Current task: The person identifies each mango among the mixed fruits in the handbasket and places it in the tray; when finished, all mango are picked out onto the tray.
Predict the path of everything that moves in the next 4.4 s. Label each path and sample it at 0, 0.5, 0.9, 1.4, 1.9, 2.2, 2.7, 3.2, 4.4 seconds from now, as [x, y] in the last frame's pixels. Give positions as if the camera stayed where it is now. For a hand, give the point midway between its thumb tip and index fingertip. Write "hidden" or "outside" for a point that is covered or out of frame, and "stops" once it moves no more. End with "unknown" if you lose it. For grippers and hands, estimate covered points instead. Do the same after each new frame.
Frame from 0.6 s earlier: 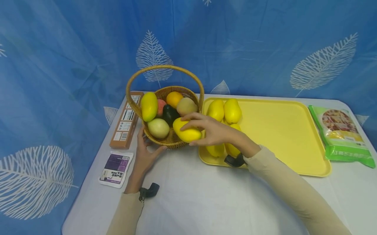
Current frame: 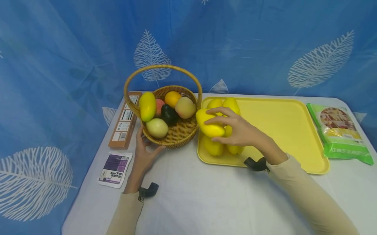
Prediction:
yellow mango: [210, 123] [242, 110] [252, 110] stops
right hand: [211, 133] [242, 117] [251, 112] [248, 113] [249, 113] [249, 113] [235, 114] [209, 122] [159, 116]

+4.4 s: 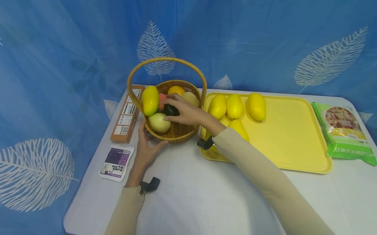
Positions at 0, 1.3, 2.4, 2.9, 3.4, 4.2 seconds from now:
yellow mango: [150, 101] [155, 99] [173, 108] [195, 108] [229, 112] [262, 131]
right hand: [163, 111] [152, 108] [172, 117] [195, 120] [229, 124] [264, 138]

